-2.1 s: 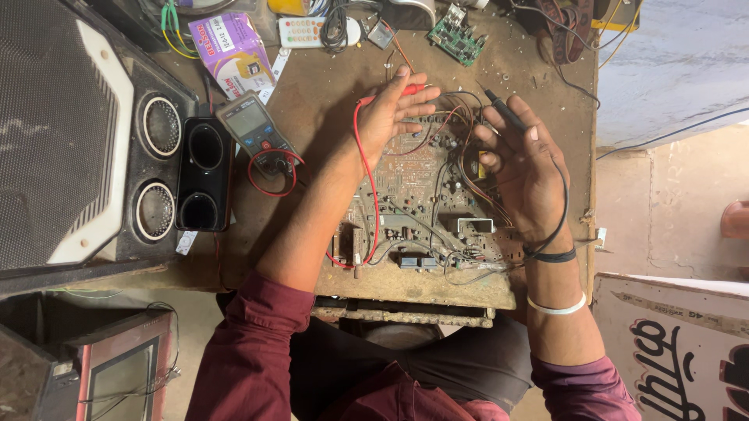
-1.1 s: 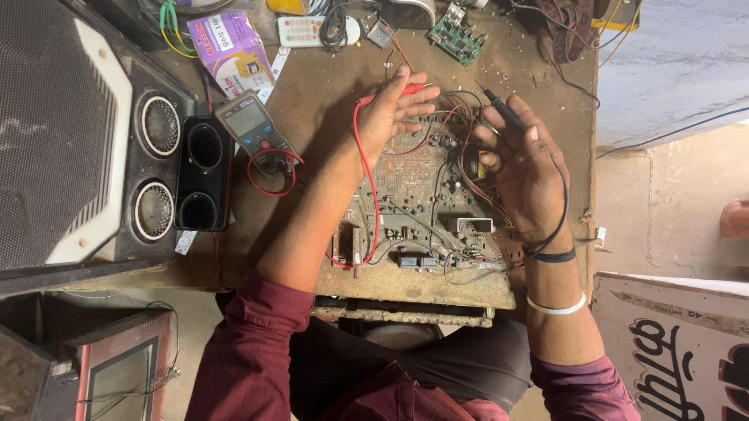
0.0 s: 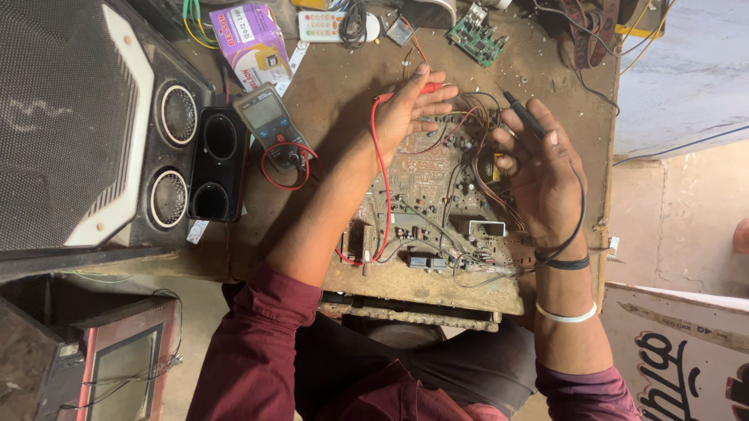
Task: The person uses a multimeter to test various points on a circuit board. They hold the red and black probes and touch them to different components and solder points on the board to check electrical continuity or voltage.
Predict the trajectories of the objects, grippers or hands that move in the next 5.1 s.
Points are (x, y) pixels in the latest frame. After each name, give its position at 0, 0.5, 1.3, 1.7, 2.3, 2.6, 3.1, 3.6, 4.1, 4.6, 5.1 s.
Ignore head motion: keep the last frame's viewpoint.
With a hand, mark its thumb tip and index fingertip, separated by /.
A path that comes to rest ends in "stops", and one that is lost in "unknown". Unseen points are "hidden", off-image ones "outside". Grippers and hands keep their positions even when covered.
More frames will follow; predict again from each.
red multimeter probe: (425, 89) (424, 90) (425, 88) (426, 89) (426, 89) (425, 89) (426, 89) (427, 90) (429, 90) (431, 96) (418, 112)
black multimeter probe: (523, 115) (522, 114) (521, 114) (521, 114) (521, 113) (522, 113) (523, 114) (522, 115) (523, 116) (473, 123) (524, 106)
left hand: (423, 68)/(443, 77) (423, 69)/(443, 78) (422, 68)/(442, 77) (423, 68)/(442, 78) (422, 68)/(442, 78) (423, 68)/(442, 78) (423, 69)/(441, 78) (423, 69)/(442, 79) (424, 70)/(444, 79) (429, 76)/(440, 80) (446, 95)/(449, 84)

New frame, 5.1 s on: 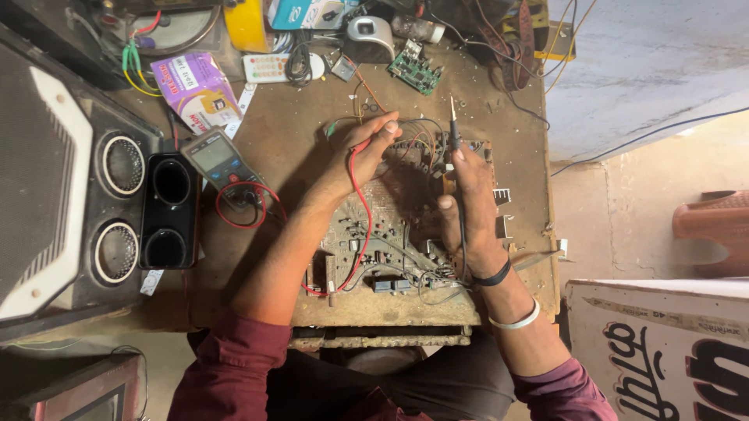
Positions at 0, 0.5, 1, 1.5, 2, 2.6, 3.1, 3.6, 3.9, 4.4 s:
black multimeter probe: (454, 133) (448, 132) (434, 132) (428, 134) (429, 133) (466, 143) (443, 133) (461, 148) (472, 153) (457, 140)
right hand: (445, 196)/(457, 153) (442, 192)/(452, 148) (428, 190)/(437, 145) (422, 189)/(427, 143) (425, 189)/(431, 143) (453, 200)/(466, 157) (439, 189)/(447, 147) (460, 208)/(469, 166) (460, 202)/(474, 165) (450, 189)/(459, 157)

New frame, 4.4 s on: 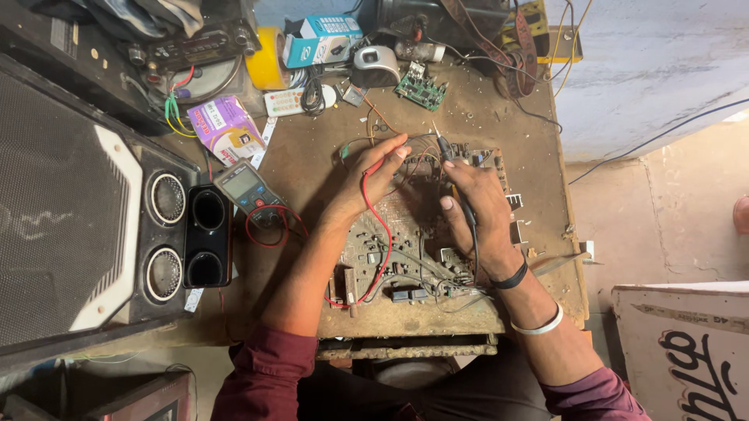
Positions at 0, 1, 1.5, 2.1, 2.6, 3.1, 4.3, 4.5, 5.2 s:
black multimeter probe: (446, 151) (446, 196) (448, 197) (448, 196) (464, 210) (458, 211) (480, 197) stops
left hand: (401, 152)/(404, 138) (405, 155)/(408, 142) (407, 159)/(408, 144) (406, 157)/(409, 142) (391, 155)/(402, 156) (393, 158)/(390, 163) (401, 156)/(393, 162) stops
right hand: (445, 197)/(450, 166) (436, 201)/(433, 173) (437, 201)/(432, 174) (435, 197)/(435, 179) (445, 208)/(437, 200) (439, 211)/(431, 202) (463, 189)/(457, 181) stops

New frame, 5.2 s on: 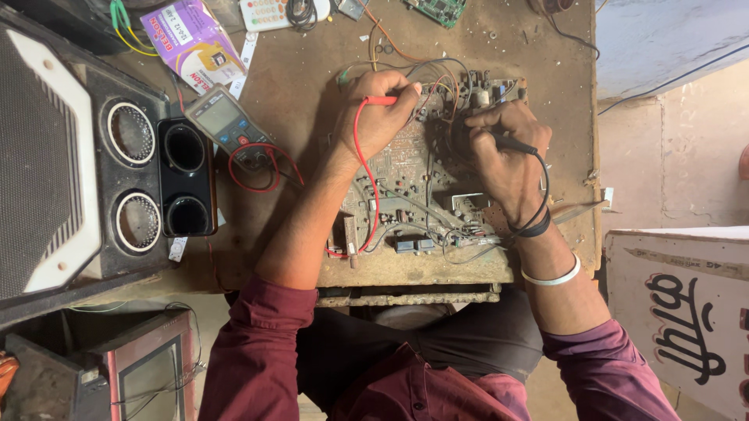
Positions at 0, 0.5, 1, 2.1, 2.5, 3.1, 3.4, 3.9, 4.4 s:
black multimeter probe: (506, 141) (470, 144) (483, 145) stops
left hand: (419, 85)/(409, 96) (409, 91)/(399, 97) (408, 109)/(402, 96) (397, 106)/(399, 99) (398, 105)/(401, 99) (395, 104)/(394, 97) (389, 99)/(391, 95) stops
right hand: (483, 134)/(476, 122) (455, 146)/(447, 128) (467, 143)/(457, 125) (467, 142)/(458, 132) stops

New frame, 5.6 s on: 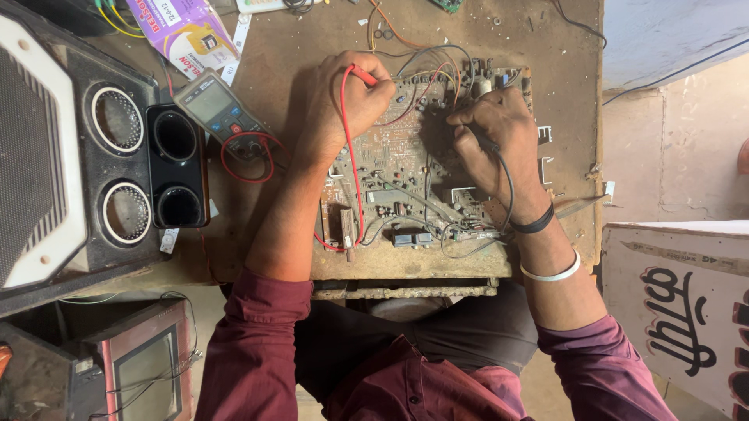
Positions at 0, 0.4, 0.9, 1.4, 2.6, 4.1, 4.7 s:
red multimeter probe: (366, 77) (363, 78) (329, 98) (328, 102) (337, 102) (345, 107) (391, 141)
left hand: (383, 83)/(383, 87) (384, 81)/(379, 88) (348, 121)/(354, 108) (339, 126)/(346, 116) (350, 126)/(357, 115) (367, 129)/(370, 119) (413, 170)/(415, 161)

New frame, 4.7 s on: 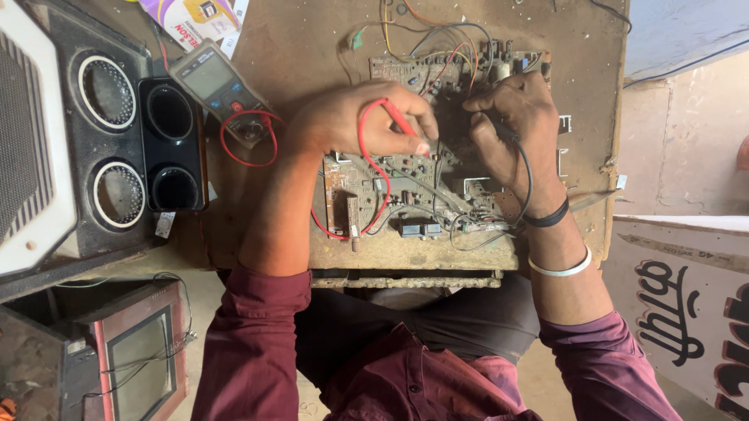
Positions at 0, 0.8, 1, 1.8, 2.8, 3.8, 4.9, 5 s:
red multimeter probe: (401, 122) (417, 129) (417, 127) (421, 114) (420, 113) (422, 119) stops

